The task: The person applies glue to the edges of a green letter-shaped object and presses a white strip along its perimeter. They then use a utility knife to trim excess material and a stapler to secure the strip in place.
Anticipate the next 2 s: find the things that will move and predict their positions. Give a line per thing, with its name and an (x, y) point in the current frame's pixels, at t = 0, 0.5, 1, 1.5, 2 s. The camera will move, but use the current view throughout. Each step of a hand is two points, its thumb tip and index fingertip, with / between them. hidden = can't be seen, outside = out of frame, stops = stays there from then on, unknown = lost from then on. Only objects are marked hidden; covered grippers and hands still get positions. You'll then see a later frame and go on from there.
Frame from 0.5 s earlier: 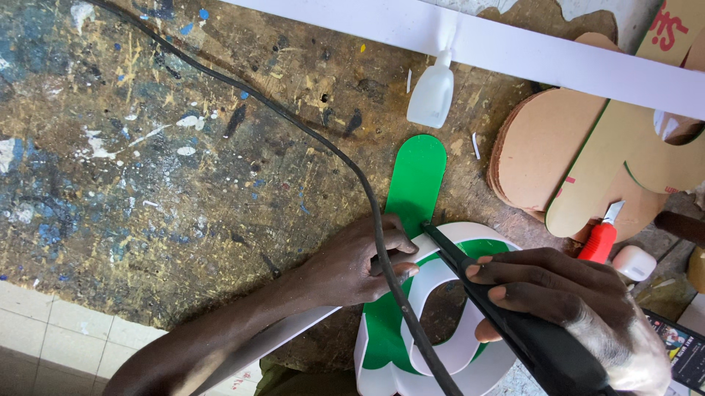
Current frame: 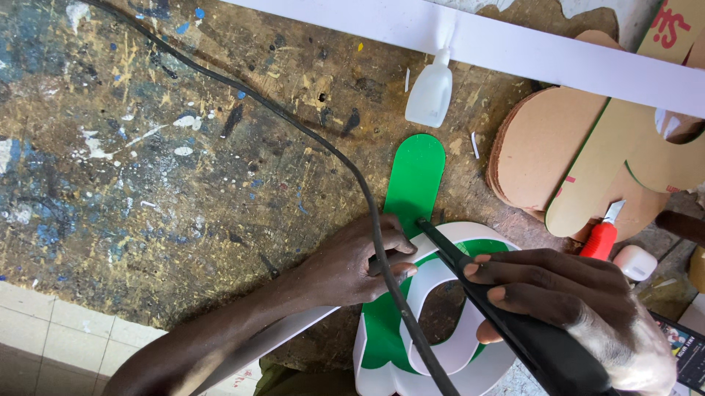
black corded heat tool: (518, 324) (521, 324) (542, 343) (542, 357) (531, 331)
white edging strip: (325, 312) (325, 312) (311, 319) (428, 243) (414, 233)
left hand: (413, 270)/(409, 259) (412, 270)/(408, 261) (428, 274)/(425, 226) (446, 258)/(430, 230) (420, 253)/(420, 220)
right hand: (465, 338)/(490, 289) (467, 338)/(493, 291) (530, 360)/(488, 317) (502, 387)/(511, 356) (496, 361)/(511, 331)

